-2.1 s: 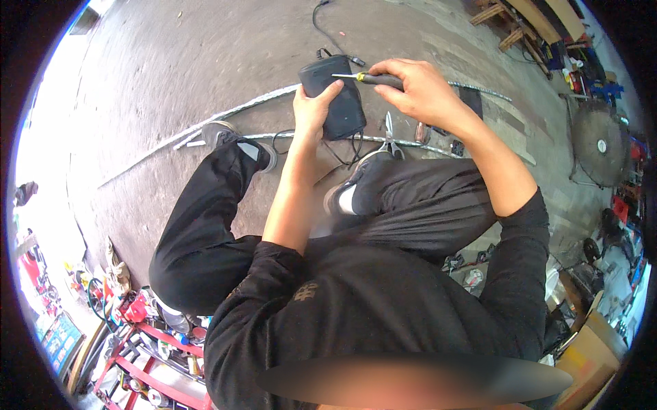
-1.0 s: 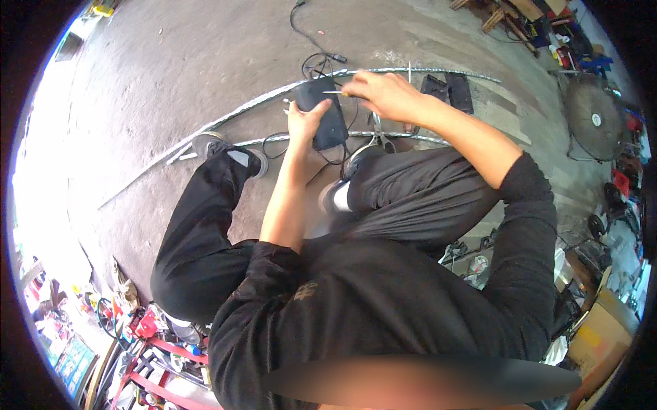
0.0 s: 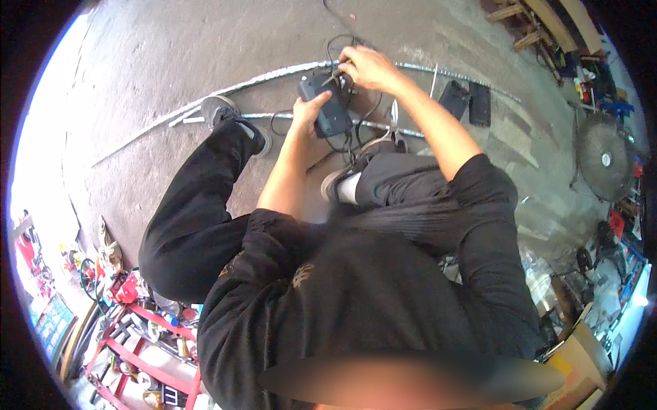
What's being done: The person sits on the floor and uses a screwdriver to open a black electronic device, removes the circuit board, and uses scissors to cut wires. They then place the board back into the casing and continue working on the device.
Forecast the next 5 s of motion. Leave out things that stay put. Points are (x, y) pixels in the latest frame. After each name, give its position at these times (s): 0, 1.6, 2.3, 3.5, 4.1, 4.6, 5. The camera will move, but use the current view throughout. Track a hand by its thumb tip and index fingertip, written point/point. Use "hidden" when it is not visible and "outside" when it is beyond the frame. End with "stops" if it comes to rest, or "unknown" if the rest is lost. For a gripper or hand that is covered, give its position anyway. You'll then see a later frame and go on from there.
right hand: (341, 66)/(346, 59) (335, 68)/(331, 54) (338, 72)/(342, 61) (333, 71)/(337, 59) (325, 67)/(336, 60) (333, 72)/(338, 68) (334, 68)/(348, 61)

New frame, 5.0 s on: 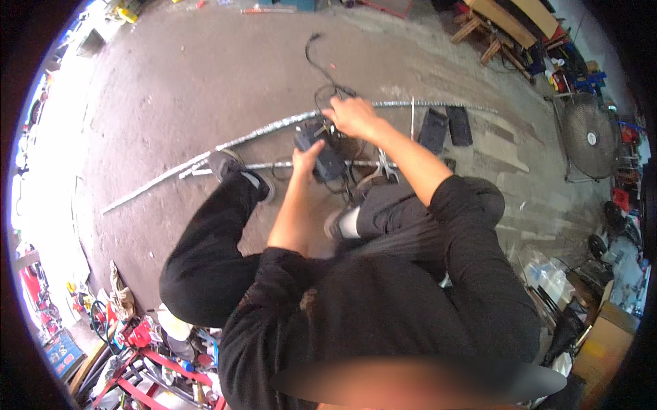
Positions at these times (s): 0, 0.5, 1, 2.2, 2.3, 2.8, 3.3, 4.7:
black and yellow screwdriver: (330, 124) (334, 118) (335, 118) (332, 116) (331, 119) (351, 126) (346, 142) (345, 144)
right hand: (326, 114)/(337, 106) (337, 118)/(336, 107) (328, 117)/(331, 101) (327, 117)/(331, 103) (331, 115)/(336, 103) (348, 117)/(353, 110) (345, 135)/(350, 128) (345, 146)/(341, 134)

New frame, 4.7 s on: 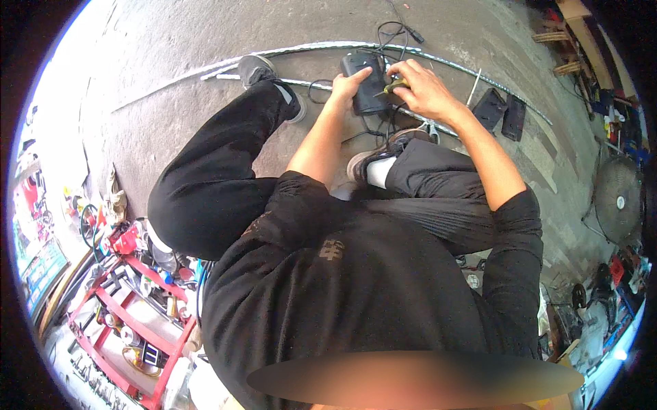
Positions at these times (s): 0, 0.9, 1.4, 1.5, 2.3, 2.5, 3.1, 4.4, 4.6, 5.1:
right hand: (394, 87)/(392, 73) (383, 86)/(384, 76) (383, 79)/(386, 67) (384, 74)/(393, 65) (389, 84)/(389, 71) (390, 80)/(395, 70) (391, 84)/(396, 76) (389, 79)/(391, 71) (385, 82)/(393, 74) (386, 83)/(389, 70)

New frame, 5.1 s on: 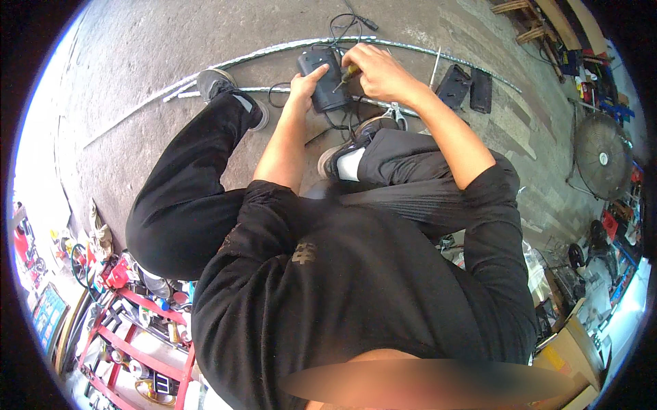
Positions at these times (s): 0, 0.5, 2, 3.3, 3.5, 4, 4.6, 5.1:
black plastic charger casing: (324, 80) (324, 80) (326, 80) (327, 85) (328, 84) (327, 81) (334, 62) (335, 60)
black and yellow screwdriver: (348, 75) (345, 79) (372, 54) (378, 58) stops
left hand: (326, 67)/(319, 70) (327, 66)/(320, 71) (326, 67)/(316, 72) (331, 70)/(318, 73) (332, 76)/(320, 76) (329, 71)/(321, 73) (333, 56)/(336, 54) (333, 54)/(335, 49)
right hand: (348, 75)/(350, 62) (336, 81)/(338, 64) (378, 58)/(385, 54) (325, 63)/(322, 57) (323, 66)/(322, 61) (343, 69)/(348, 56) (334, 76)/(327, 63) (335, 74)/(329, 58)

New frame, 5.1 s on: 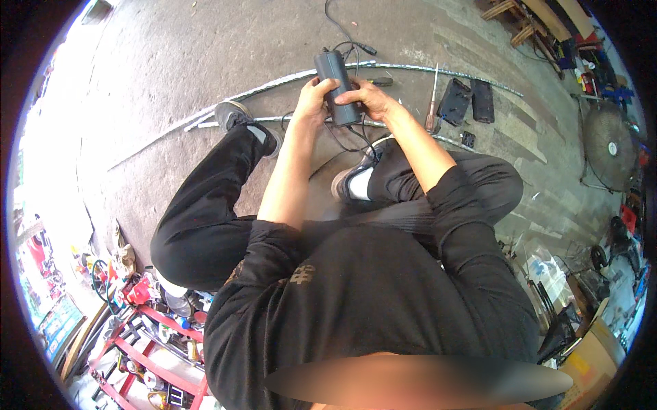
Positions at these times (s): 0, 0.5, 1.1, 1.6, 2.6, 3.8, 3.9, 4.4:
black plastic charger casing: (337, 87) (304, 96) (298, 103) (300, 115) (300, 125) (287, 96) stops
black plastic casing cover: (346, 86) (358, 81) (373, 80) (368, 92) stops
green circuit board: hidden (321, 89) (320, 91) (321, 84) (329, 93) (309, 75) stops
left hand: (334, 82)/(336, 77) (292, 85)/(306, 80) (292, 82)/(315, 76) (293, 72)/(312, 70) (306, 79)/(322, 79) (274, 75)/(296, 65) stops
right hand: (337, 100)/(332, 86) (372, 79)/(355, 81) (386, 81)/(378, 82) (326, 72)/(340, 63) (324, 84)/(329, 75) (342, 91)/(339, 102) (336, 104)/(336, 112) (332, 114)/(345, 108)

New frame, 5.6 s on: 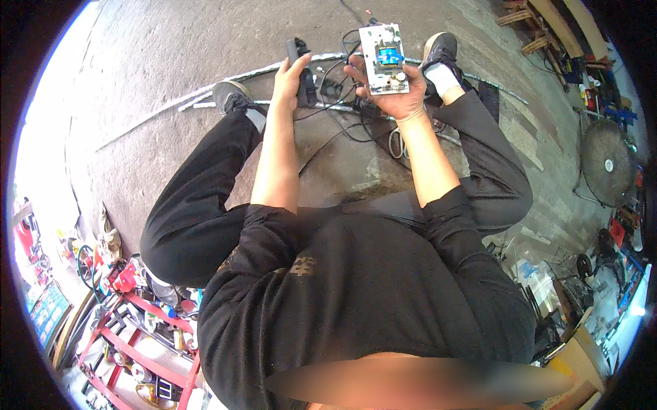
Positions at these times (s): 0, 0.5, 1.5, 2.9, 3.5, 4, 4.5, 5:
black plastic charger casing: (303, 74) (278, 86) stops
green circuit board: (384, 59) (381, 71) (383, 79) (362, 72) (342, 81) (352, 82) stops
silver metal scissors: (397, 141) (397, 141) (397, 141) (397, 141) (397, 127) (404, 127) (379, 100) (382, 93)
left hand: (304, 56)/(305, 61) (303, 53)/(289, 48) (353, 65)/(359, 63) (344, 54)/(340, 56) (321, 70)/(318, 73) (336, 71)/(333, 73) (339, 73)/(339, 74) (340, 73)/(340, 74)
right hand: (410, 67)/(364, 50) (418, 67)/(362, 61) (416, 72)/(366, 68) (387, 74)/(356, 76) (394, 135)/(407, 133) (397, 129)/(394, 131) (373, 102)/(382, 118) (377, 91)/(384, 107)

